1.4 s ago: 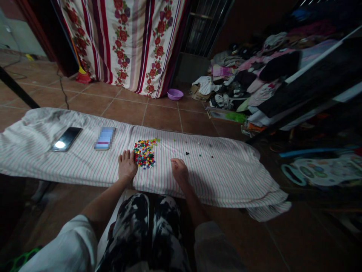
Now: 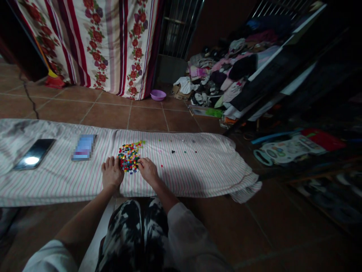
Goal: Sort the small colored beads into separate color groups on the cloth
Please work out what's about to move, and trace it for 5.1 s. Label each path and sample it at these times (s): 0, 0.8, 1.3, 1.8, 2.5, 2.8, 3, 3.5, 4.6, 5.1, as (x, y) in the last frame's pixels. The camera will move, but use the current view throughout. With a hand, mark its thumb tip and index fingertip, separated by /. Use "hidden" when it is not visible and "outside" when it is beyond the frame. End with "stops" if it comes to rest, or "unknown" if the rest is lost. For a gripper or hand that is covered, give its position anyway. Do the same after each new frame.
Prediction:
right hand: (140, 164)/(137, 162) (137, 163)/(135, 162) (135, 162)/(132, 161) (136, 160)/(133, 160) (181, 167)/(178, 165) (179, 166)/(175, 165) (179, 166)/(175, 165) (178, 167)/(175, 166) (177, 167)/(175, 167) (170, 165)/(168, 164)

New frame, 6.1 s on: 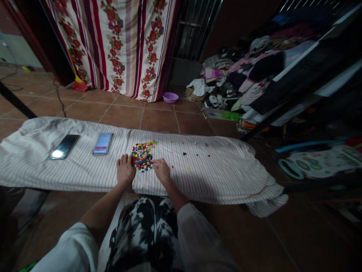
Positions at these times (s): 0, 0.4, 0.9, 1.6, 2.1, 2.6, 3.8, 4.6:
blue bead: hidden hidden hidden hidden hidden hidden (153, 162) (186, 160)
right hand: (155, 165)/(151, 162) (155, 165)/(152, 162) (155, 165)/(151, 162) (154, 165)/(151, 162) (154, 165)/(151, 162) (153, 165)/(152, 162) (155, 165)/(152, 163) (187, 162)/(184, 159)

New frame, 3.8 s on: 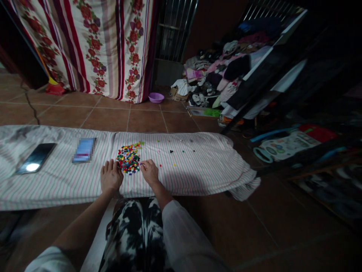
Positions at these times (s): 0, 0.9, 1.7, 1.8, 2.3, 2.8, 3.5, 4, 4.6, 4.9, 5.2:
blue bead: (140, 163) (172, 157) (188, 163) stops
right hand: (142, 166)/(140, 164) (173, 159)/(171, 156) (190, 165)/(188, 163) (190, 165)/(188, 163) (190, 167)/(188, 163) (191, 164)/(192, 159) (133, 167)/(127, 165) (129, 163)/(124, 162) (125, 162)/(124, 164) stops

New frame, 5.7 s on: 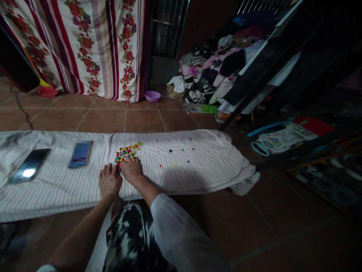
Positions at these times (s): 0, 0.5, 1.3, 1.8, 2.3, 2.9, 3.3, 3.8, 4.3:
right hand: (121, 165)/(121, 167) (126, 167)/(124, 166) (123, 172)/(120, 169) (129, 171)/(125, 166) (129, 170)/(126, 164) (130, 172)/(125, 166) (134, 171)/(128, 166) (136, 169)/(130, 164) (139, 158)/(134, 157)

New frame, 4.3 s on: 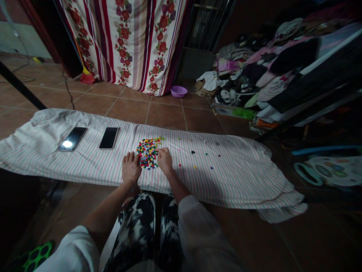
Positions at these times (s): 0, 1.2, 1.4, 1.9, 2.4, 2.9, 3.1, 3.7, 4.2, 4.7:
right hand: (159, 153)/(155, 151) (160, 153)/(155, 150) (160, 153)/(155, 150) (157, 148)/(151, 145) (148, 144)/(145, 144) (146, 143)/(144, 144) (146, 143)/(144, 144) (148, 143)/(145, 145) (146, 147)/(143, 148) (148, 150)/(144, 150)

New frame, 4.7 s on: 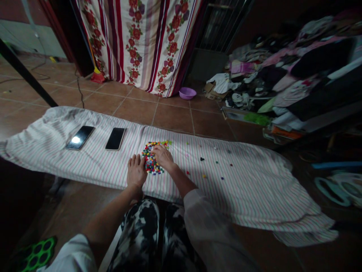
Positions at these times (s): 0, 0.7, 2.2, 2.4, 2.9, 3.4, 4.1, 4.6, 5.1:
left hand: (143, 166)/(144, 158) (142, 165)/(143, 157) (155, 171)/(151, 157) (154, 169)/(150, 156) (153, 168)/(150, 156) (153, 168)/(150, 157) (152, 169)/(150, 157) stops
right hand: (155, 153)/(150, 154) (154, 157)/(147, 155) (163, 155)/(159, 152) (164, 154)/(158, 151) (167, 152)/(162, 148) (169, 150)/(166, 146) (166, 150)/(164, 148) stops

